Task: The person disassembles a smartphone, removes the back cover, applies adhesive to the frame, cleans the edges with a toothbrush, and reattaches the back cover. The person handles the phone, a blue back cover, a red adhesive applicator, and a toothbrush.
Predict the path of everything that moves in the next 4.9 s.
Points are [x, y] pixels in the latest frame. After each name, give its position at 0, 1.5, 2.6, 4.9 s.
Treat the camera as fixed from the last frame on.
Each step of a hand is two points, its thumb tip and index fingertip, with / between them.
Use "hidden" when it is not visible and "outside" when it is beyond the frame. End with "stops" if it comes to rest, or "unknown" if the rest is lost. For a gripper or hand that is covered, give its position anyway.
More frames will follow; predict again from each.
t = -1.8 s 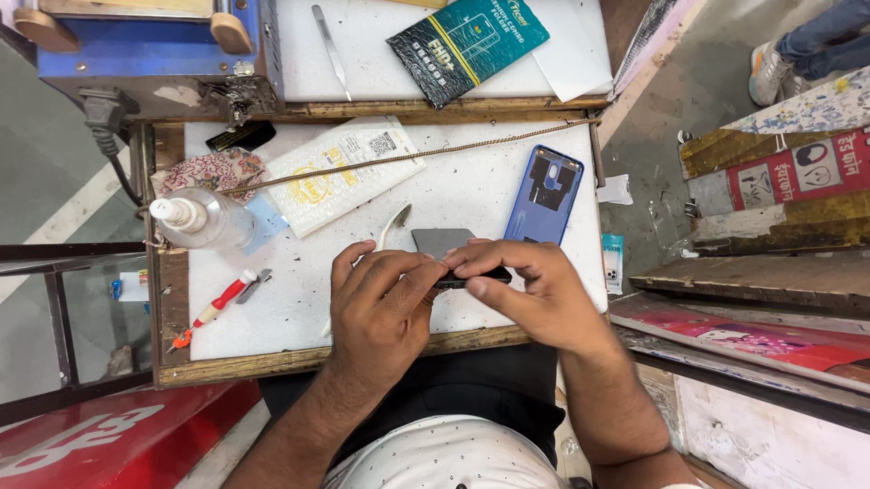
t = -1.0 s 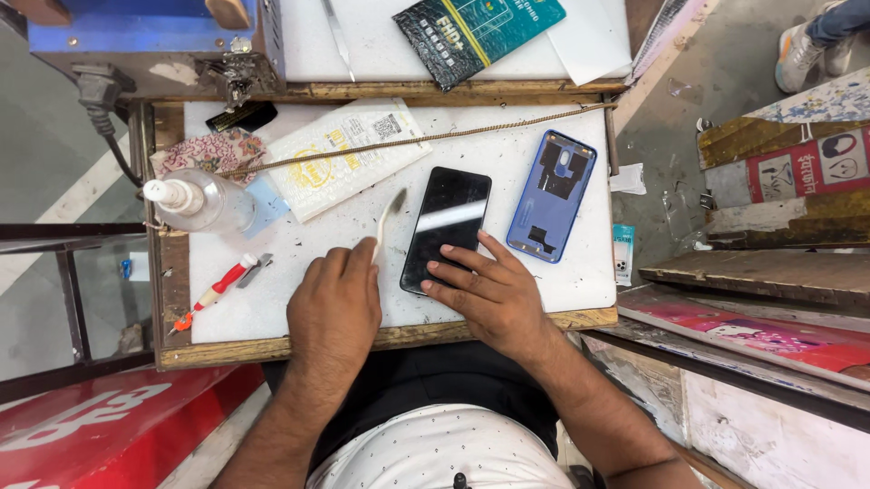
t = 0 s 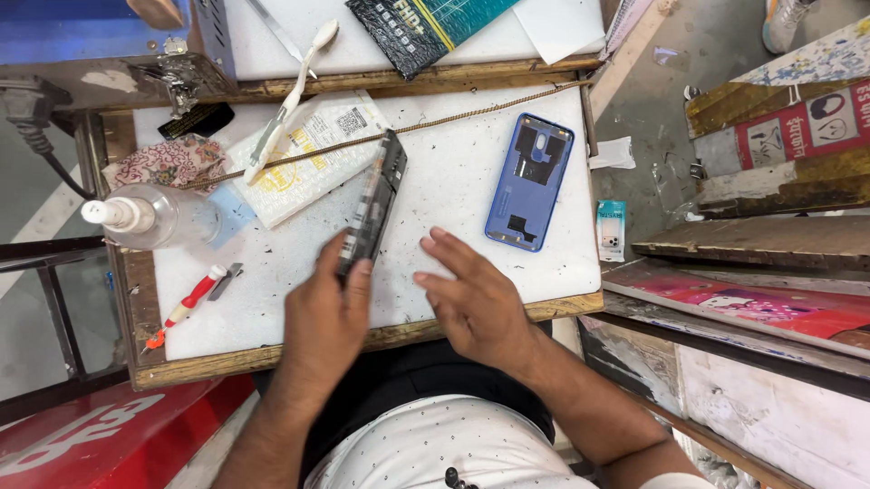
black smartphone: [372, 206] [383, 237] stops
blue phone back cover: [529, 182] [400, 306] [523, 240] [526, 221]
red and white screwdriver: [192, 299] [192, 299] [192, 299] outside
left hand: [368, 268]/[355, 237] [419, 361]/[399, 273] [516, 312]/[509, 251] outside
right hand: [432, 292]/[419, 277] [500, 320]/[514, 238] [601, 214]/[554, 182] [442, 308]/[420, 303]

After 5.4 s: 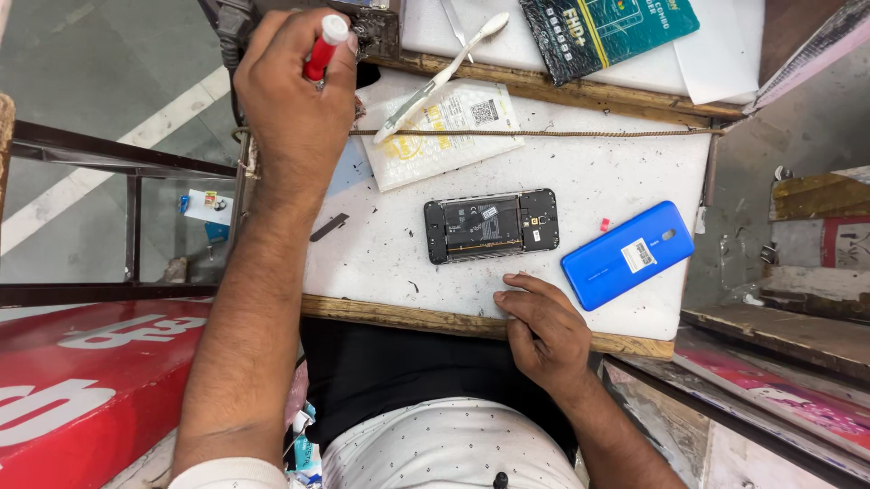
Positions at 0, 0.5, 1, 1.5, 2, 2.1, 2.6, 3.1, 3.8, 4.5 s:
red and white screwdriver: [321, 54] [332, 50] [344, 57] [332, 60] [375, 60] [384, 62] [391, 223] [360, 195] [364, 190] [450, 240]
left hand: [344, 38]/[330, 21] [354, 45]/[334, 17] [355, 49]/[340, 8] [341, 49]/[334, 22] [370, 35]/[355, 18] [368, 36]/[358, 23] [390, 226]/[389, 208] [384, 200]/[347, 177] [383, 193]/[341, 167] [477, 254]/[431, 201]
right hand: [516, 307]/[502, 300] [520, 305]/[505, 298] [517, 304]/[504, 299] [520, 305]/[504, 298] [520, 303]/[504, 296] [521, 304]/[505, 296] [521, 310]/[507, 301] [519, 305]/[503, 296] [519, 303]/[503, 296] [501, 293]/[509, 276]

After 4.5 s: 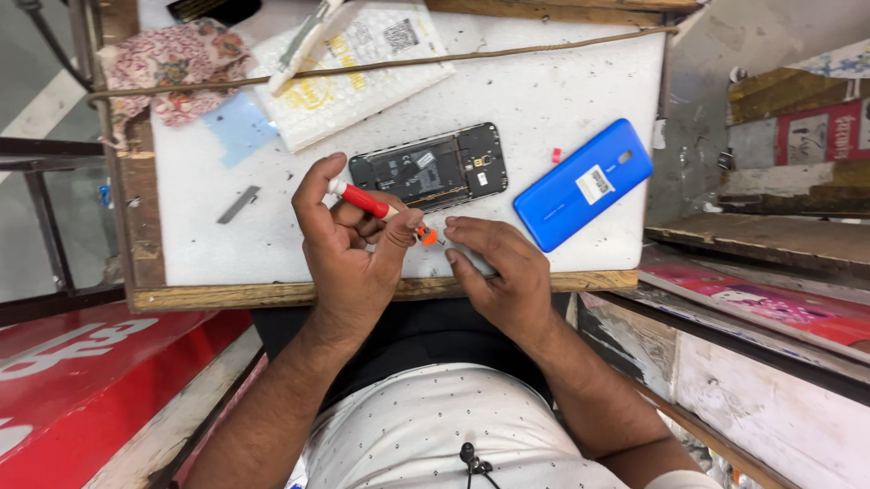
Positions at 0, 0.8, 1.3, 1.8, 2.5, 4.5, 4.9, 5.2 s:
black smartphone: [430, 170] [430, 170] [430, 170] [430, 170] [459, 166] stops
red and white screwdriver: [372, 206] [425, 258] [437, 268] [310, 142] [338, 211] [368, 215] [383, 220] [397, 226]
left hand: [411, 215]/[344, 162] [466, 272]/[419, 237] [460, 268]/[432, 255] [336, 141]/[264, 99] [386, 215]/[316, 191] [402, 214]/[357, 200] [411, 220]/[374, 206] [408, 231]/[416, 227]
right hand: [449, 252]/[452, 233] [453, 257]/[464, 249] [449, 262]/[459, 240] [458, 241]/[458, 229] [463, 245]/[456, 237] unknown

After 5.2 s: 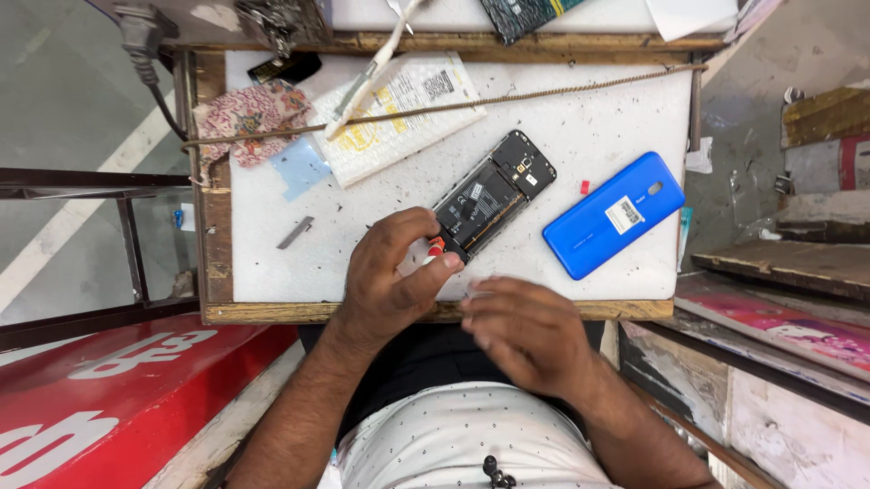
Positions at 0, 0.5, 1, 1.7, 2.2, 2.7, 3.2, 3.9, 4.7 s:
left hand: [444, 257]/[451, 254] [443, 268]/[475, 249] [445, 252]/[435, 235] [441, 252]/[465, 229] [442, 252]/[465, 227] [450, 258]/[480, 235] [450, 256]/[473, 236] [457, 259]/[472, 238] [453, 261]/[467, 243]
right hand: [477, 339]/[471, 329] [470, 302]/[461, 285] [476, 306]/[468, 292] [469, 296]/[461, 283] [459, 311]/[449, 283] [453, 313]/[448, 275] [447, 324]/[450, 278] [448, 331]/[453, 289] [450, 333]/[451, 290]

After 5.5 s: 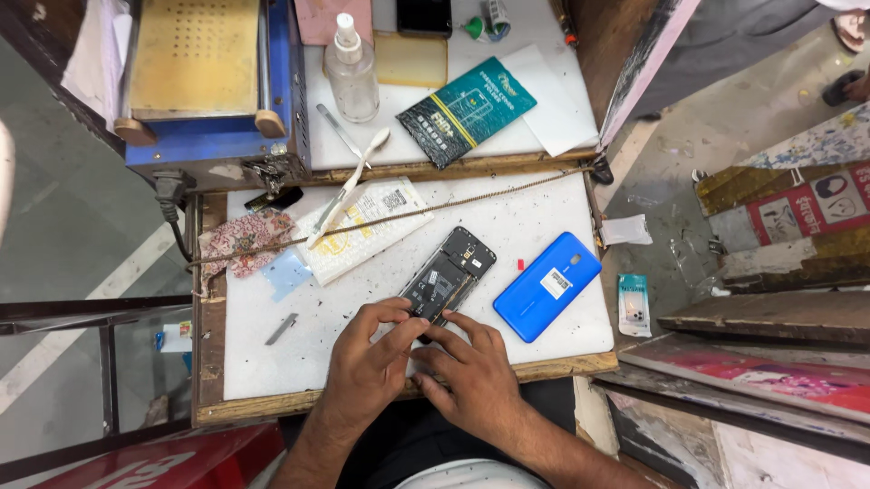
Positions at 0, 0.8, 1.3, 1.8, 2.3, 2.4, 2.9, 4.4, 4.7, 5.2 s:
red and white screwdriver: hidden hidden [241, 248] [274, 158] [268, 159] [315, 215] [318, 292] [315, 293] [316, 298] [359, 307]
left hand: [413, 337]/[426, 316] [411, 329]/[415, 313] [268, 228]/[259, 218] [274, 161]/[272, 140] [293, 170]/[279, 158] [325, 221]/[314, 215] [332, 300]/[330, 273] [338, 289]/[296, 267] [342, 292]/[296, 270] [386, 305]/[342, 279]

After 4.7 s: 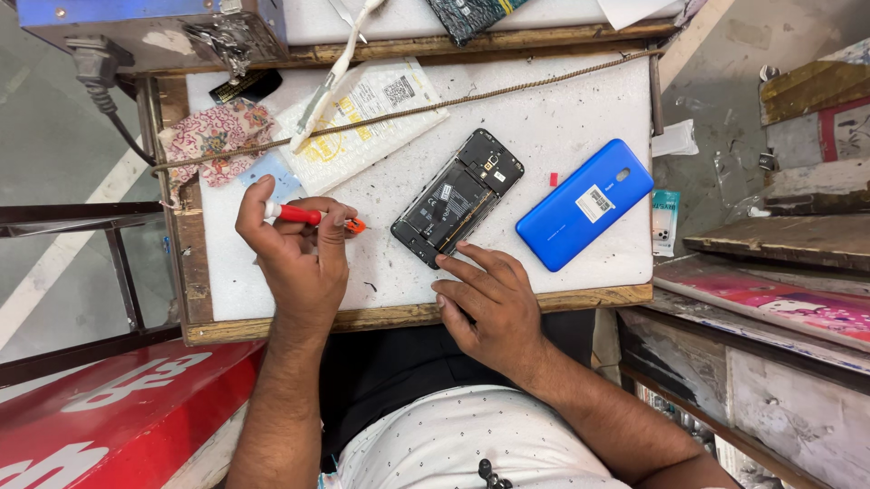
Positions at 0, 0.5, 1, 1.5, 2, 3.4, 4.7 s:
red and white screwdriver: [307, 216] [359, 229] [356, 234] [394, 247] [400, 256] [377, 276] [401, 281]
left hand: [339, 210]/[280, 182] [390, 227]/[338, 195] [389, 232]/[336, 200] [424, 250]/[380, 214] [429, 260]/[386, 224] [409, 276]/[360, 257] [427, 286]/[385, 254]

